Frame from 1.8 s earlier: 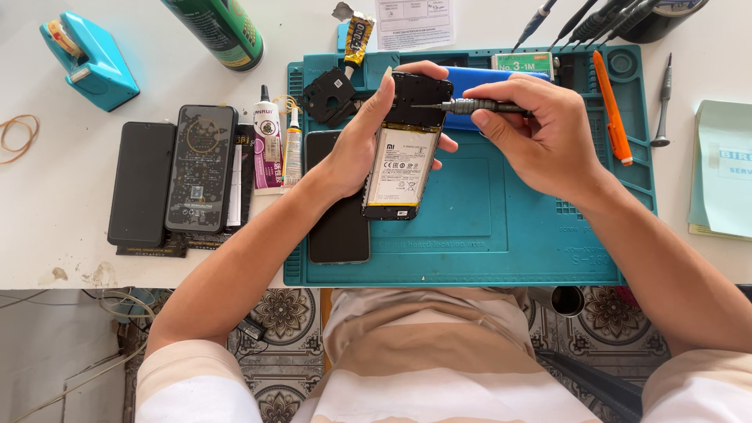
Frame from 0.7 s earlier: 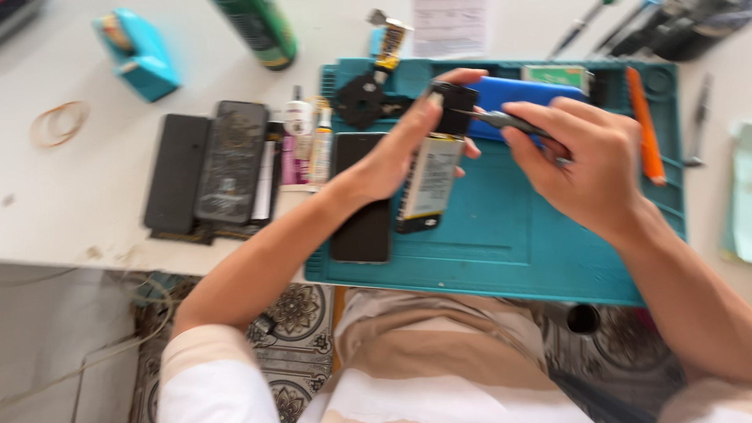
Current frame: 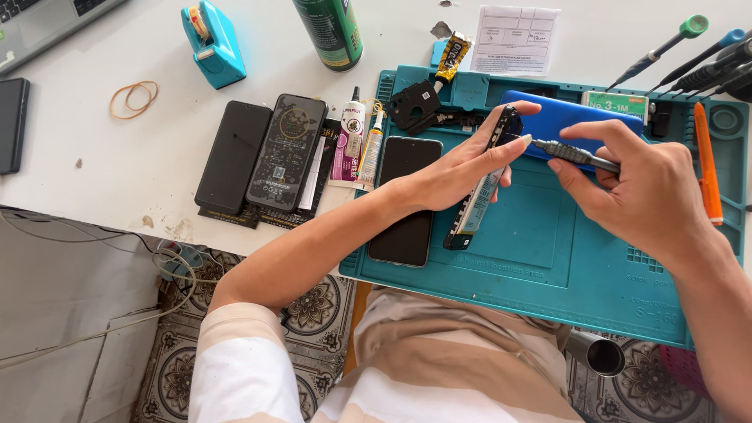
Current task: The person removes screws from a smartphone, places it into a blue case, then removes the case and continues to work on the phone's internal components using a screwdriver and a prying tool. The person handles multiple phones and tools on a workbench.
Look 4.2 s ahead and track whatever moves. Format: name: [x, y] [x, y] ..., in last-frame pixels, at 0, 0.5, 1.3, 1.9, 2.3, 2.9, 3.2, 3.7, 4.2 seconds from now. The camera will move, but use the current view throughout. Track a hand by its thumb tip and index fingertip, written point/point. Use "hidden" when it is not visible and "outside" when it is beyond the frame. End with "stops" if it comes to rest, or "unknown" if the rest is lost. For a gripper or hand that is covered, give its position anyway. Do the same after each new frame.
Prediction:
opened smartphone with white Mi battery: [484, 179] [551, 194] [621, 169] [525, 111] [531, 130] [627, 171] [688, 209] outside outside
blue phone back cover: [570, 123] [570, 123] [570, 123] [662, 124] [647, 128] [705, 166] [748, 195] outside outside
gray precision screwdriver: [573, 154] [627, 164] [695, 139] [643, 266] stops
left hand: [520, 144]/[535, 106] [599, 151]/[609, 117] [669, 102]/[678, 87] [487, 38]/[541, 49] [503, 68]/[541, 81] [598, 102]/[605, 131] [660, 139]/[654, 135] outside/[747, 155] outside
right hand: [559, 170]/[575, 139] [633, 184]/[653, 144] [732, 134]/[743, 130] [677, 176]/[686, 115] [650, 176]/[672, 120] [714, 228]/[731, 158] outside outside outside

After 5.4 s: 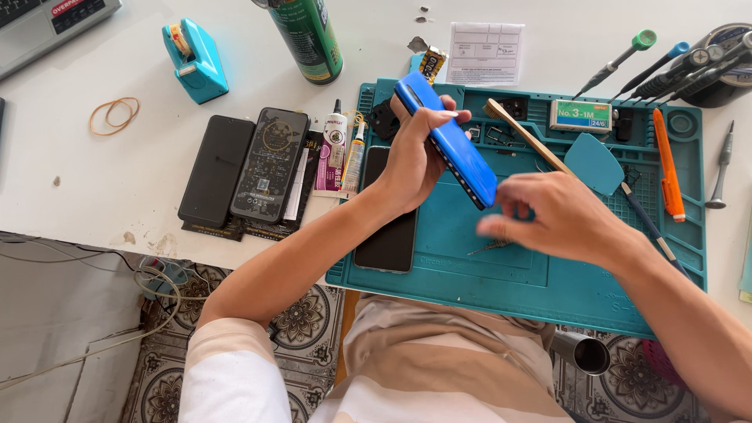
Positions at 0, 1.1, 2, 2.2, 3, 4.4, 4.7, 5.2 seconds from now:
opened smartphone with white Mi battery: [442, 150] [533, 126] [545, 140] [564, 153] [609, 153] [630, 188] [636, 157] [634, 176]
blue phone back cover: [449, 140] [533, 122] [546, 136] [565, 147] [611, 148] [635, 147] [687, 90] [631, 142]
left hand: [446, 110]/[450, 93] [468, 106]/[485, 94] [477, 125]/[497, 100] [492, 136]/[523, 123] [550, 132]/[574, 120] [604, 175]/[606, 168] [613, 154]/[602, 160] [625, 171]/[634, 135]
right hand: [478, 232]/[508, 218] [618, 139]/[588, 136] [558, 188]/[596, 123] [589, 168]/[605, 139] [643, 160]/[658, 146] [675, 169]/[666, 179] [694, 156]/[687, 183] [641, 198]/[657, 178]

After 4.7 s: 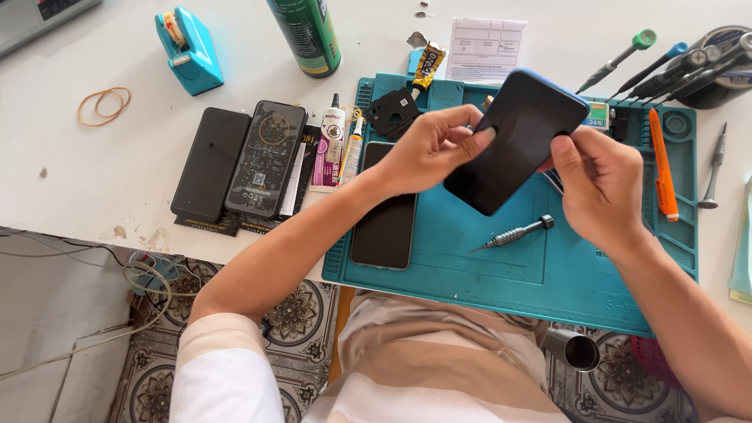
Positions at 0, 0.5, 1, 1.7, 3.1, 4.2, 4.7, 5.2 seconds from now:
opened smartphone with white Mi battery: [515, 142] [499, 157] [521, 127] [536, 140] [586, 138] [472, 82] [460, 57] [528, 55]
blue phone back cover: [550, 82] [496, 127] [526, 120] [541, 137] [591, 126] [484, 80] [468, 56] [539, 52]
wooden toothbrush: [490, 103] [490, 103] [490, 103] [490, 103] [490, 103] [633, 70] hidden hidden
left hand: [492, 139]/[488, 145] [486, 152]/[495, 121] [485, 111]/[490, 94] [505, 138]/[520, 116] [550, 141]/[571, 117] [469, 51]/[494, 93] [460, 24]/[486, 63] [527, 19]/[546, 60]
right hand: [558, 141]/[559, 166] [508, 177]/[520, 159] [539, 146]/[545, 118] [536, 157]/[543, 126] [591, 130]/[594, 121] [695, 105]/[688, 113] [617, 345]/[627, 352] [605, 350]/[603, 353]

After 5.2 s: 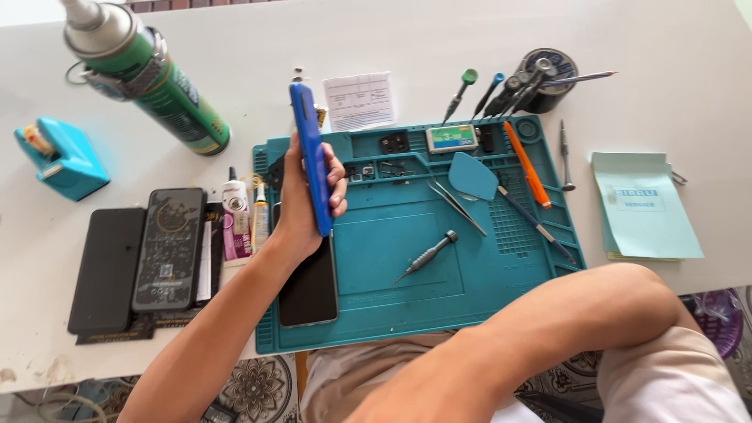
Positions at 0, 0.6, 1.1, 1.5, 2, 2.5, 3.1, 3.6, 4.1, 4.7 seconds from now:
opened smartphone with white Mi battery: [308, 160] [270, 120] [350, 140] [345, 143] [348, 118] [374, 119] [377, 106] [388, 73] stops
blue phone back cover: [311, 159] [278, 119] [329, 80] [306, 121] [297, 113] [332, 121] [361, 127] [372, 130] hidden hidden
wooden toothbrush: hidden [398, 97] [412, 142] [402, 157] [392, 173] [394, 140] stops
smartphone with light blue frame: [308, 278] [308, 278] [308, 278] [308, 278] [308, 278] [308, 278] [308, 278] [344, 215] [361, 138] [365, 142]
left hand: [291, 134]/[326, 160] [234, 107]/[302, 97] [357, 130]/[352, 109] [346, 128]/[334, 89] [358, 120]/[329, 83] [380, 138]/[341, 78] [355, 179]/[288, 161] [365, 177]/[318, 148] [364, 86]/[322, 89] [372, 95]/[310, 80]
right hand: outside [433, 96]/[437, 111] [421, 136]/[425, 128] [412, 155]/[406, 138] [414, 171]/[438, 122] [416, 158]/[410, 102] [406, 142]/[412, 87] [409, 134]/[422, 66] [414, 170]/[390, 137] [411, 176]/[402, 157]

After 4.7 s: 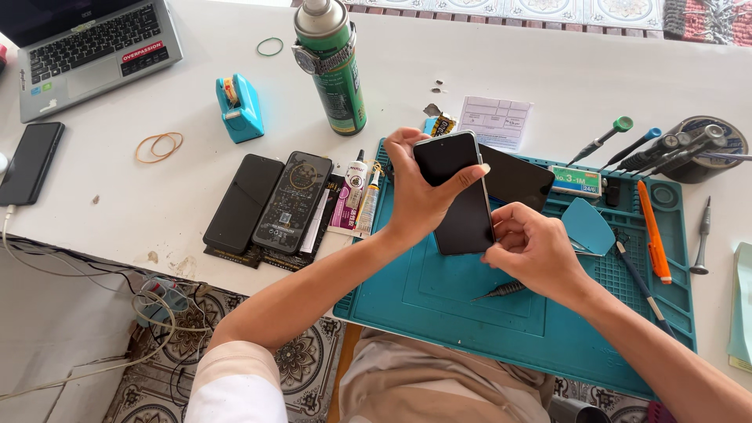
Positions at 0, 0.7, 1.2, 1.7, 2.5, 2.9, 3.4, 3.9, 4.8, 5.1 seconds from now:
smartphone with light blue frame: [455, 193] [477, 168] [463, 171] [466, 168] [471, 152] [470, 156] [471, 155] [474, 150] [463, 153] [476, 158]
lavender phone case: [485, 192] [513, 165] [495, 167] [496, 166] [476, 157] [476, 160] [477, 159] [481, 155] [491, 140] [527, 117]
left hand: [481, 168]/[424, 134] [478, 174]/[461, 161] [509, 202]/[464, 159] [507, 202]/[475, 150] [488, 161]/[468, 167] [488, 163]/[475, 172] [487, 159]/[476, 178] [495, 164]/[485, 170] [494, 204]/[497, 166] [478, 182]/[493, 156]
right hand: [493, 249]/[490, 227] [500, 232]/[508, 211] [497, 240]/[503, 214] [499, 245]/[508, 218] [513, 211]/[510, 179] [519, 209]/[511, 177] [515, 215]/[509, 183] [516, 208]/[512, 177] [534, 178]/[527, 153] [558, 159]/[558, 136]

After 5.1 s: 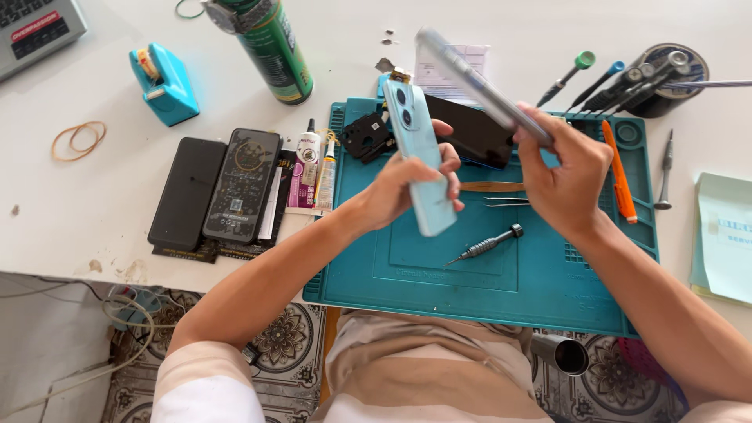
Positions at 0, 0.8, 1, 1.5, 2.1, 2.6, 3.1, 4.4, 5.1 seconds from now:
wooden toothbrush: [491, 187] [491, 187] [491, 187] [491, 187] [491, 187] [491, 187] [491, 187] [513, 116] [561, 84]
smartphone with light blue frame: [418, 157] [366, 115] [376, 118] [441, 137] [453, 124] [417, 111] [446, 117] [447, 127] [447, 126]
lavender phone case: [482, 88] [465, 124] [472, 126] [511, 121] stops
light blue phone back panel: [419, 157] [367, 116] [377, 118] [449, 134] [505, 87] [501, 92] [511, 80] stops
left hand: [434, 170]/[450, 134] [317, 87]/[405, 81] [333, 86]/[418, 80] [442, 139]/[447, 98] [449, 129]/[458, 90] [375, 66]/[456, 65] [460, 116]/[456, 80] [421, 58]/[484, 90] [428, 62]/[483, 91]
right hand: [522, 131]/[521, 105] [484, 179]/[490, 135] [494, 169]/[495, 131] [471, 208]/[471, 148] [515, 160]/[536, 86] [501, 150]/[530, 78] [501, 177]/[497, 118] [504, 145]/[513, 146] [547, 101]/[550, 110]

